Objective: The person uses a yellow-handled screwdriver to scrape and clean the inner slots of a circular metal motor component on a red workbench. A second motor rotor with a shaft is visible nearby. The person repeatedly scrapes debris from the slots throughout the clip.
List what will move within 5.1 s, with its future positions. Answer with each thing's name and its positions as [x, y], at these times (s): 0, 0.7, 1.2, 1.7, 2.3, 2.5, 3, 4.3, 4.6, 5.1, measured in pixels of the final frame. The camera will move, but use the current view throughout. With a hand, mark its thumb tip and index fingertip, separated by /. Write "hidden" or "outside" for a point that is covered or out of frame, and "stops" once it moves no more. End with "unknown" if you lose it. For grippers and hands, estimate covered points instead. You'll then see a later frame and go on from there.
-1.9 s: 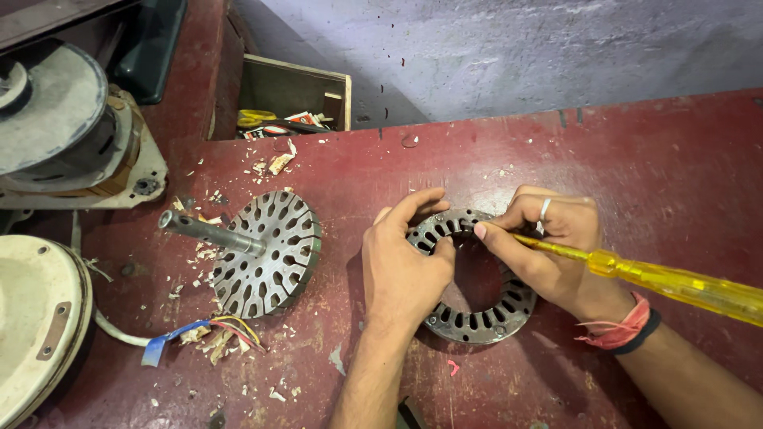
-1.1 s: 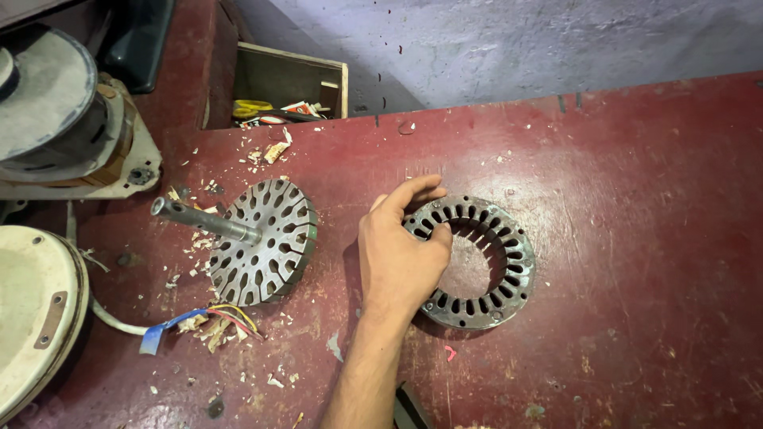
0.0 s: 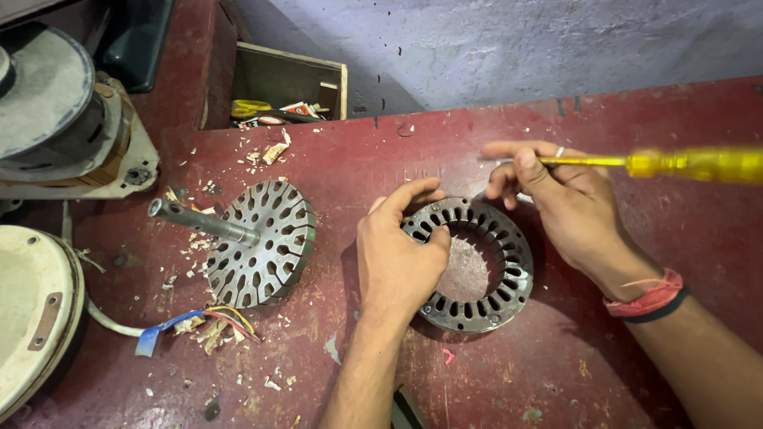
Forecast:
yellow-handled screwdriver: [650, 163] [584, 105] [568, 94] [567, 94] [567, 96] [561, 97] [571, 96] [551, 100] [555, 101] [564, 97]
right hand: [523, 158]/[492, 157] [493, 171]/[500, 165] [486, 169]/[495, 160] [484, 175]/[493, 165] stops

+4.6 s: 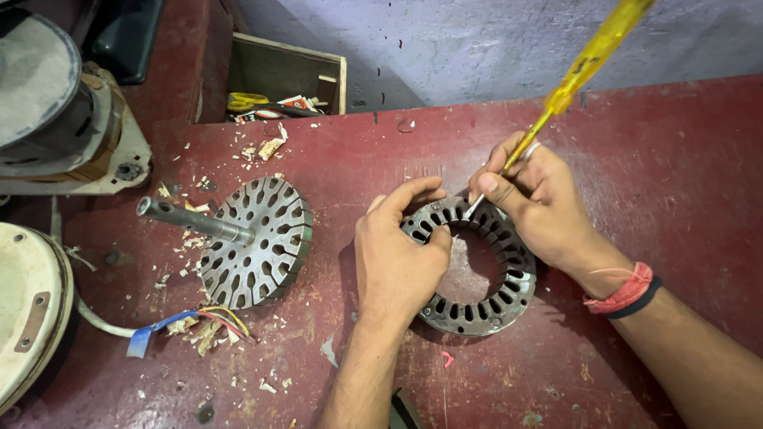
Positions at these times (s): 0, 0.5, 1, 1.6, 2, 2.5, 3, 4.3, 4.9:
yellow-handled screwdriver: [560, 98] [570, 94] [586, 95] [572, 102] [566, 105] [565, 108] [575, 108] [638, 226] [631, 254]
right hand: [482, 176]/[495, 167] [486, 174]/[499, 167] [491, 168]/[502, 162] [487, 173]/[500, 168] [484, 178]/[495, 173] [480, 178]/[492, 172] [483, 180]/[496, 172] [496, 218]/[508, 213] [497, 220]/[502, 215]

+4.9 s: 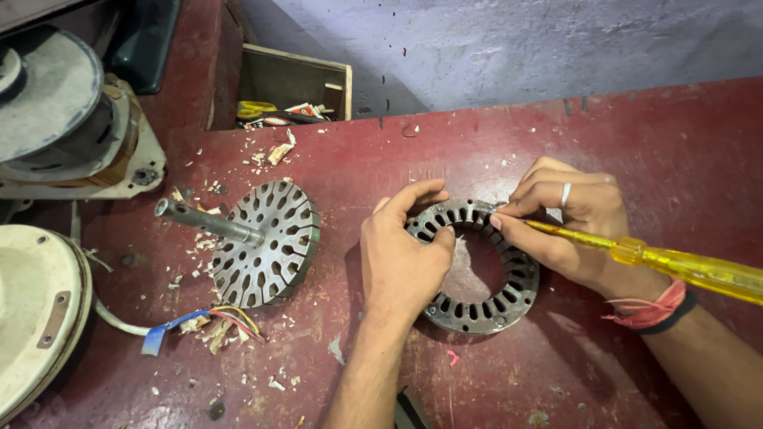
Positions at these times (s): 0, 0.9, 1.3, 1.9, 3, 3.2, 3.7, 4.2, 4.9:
yellow-handled screwdriver: [633, 251] [615, 253] [633, 254] [612, 247] [603, 236] [599, 237] [613, 258] [621, 252] [627, 232]
left hand: [443, 231]/[440, 187] [445, 231]/[442, 187] [446, 230]/[440, 186] [442, 220]/[439, 177] [445, 211]/[442, 182] [443, 213]/[441, 182] [445, 229]/[443, 197] stops
right hand: [499, 219]/[504, 214] [489, 220]/[497, 215] [496, 219]/[504, 216] [488, 211]/[500, 210] [488, 203]/[499, 203] [484, 203]/[494, 204] [487, 218]/[498, 218] stops

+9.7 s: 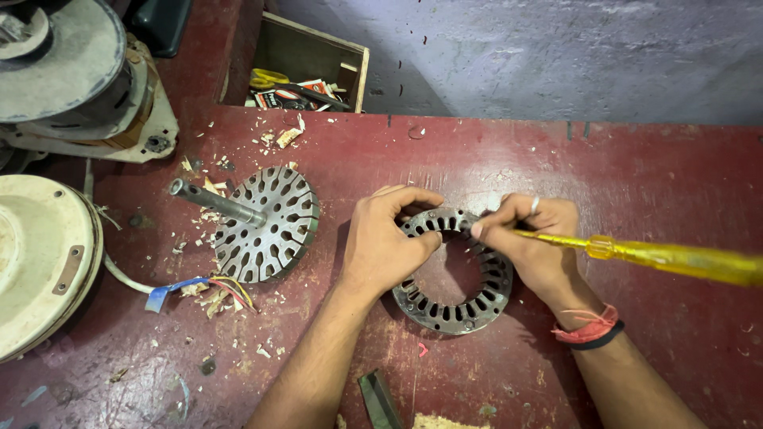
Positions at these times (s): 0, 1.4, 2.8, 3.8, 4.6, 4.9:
yellow-handled screwdriver: [608, 248] [616, 244] [610, 254] [615, 250] [616, 285] [612, 287]

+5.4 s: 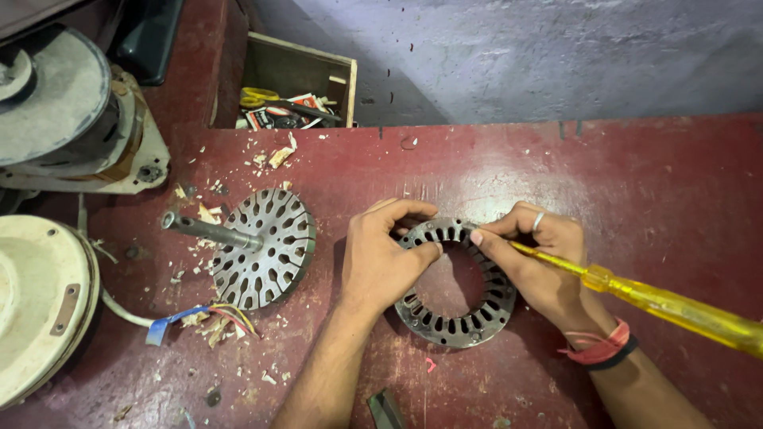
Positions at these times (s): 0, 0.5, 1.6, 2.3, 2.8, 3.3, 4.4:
yellow-handled screwdriver: [604, 281] [627, 285] [609, 275] [625, 275] [613, 274] [621, 268] [626, 280]
right hand: [483, 237]/[491, 240] [485, 235]/[492, 239] [481, 232]/[489, 236] [485, 230]/[492, 233] [485, 230]/[492, 234] [491, 227]/[496, 231] [498, 236]/[507, 239]

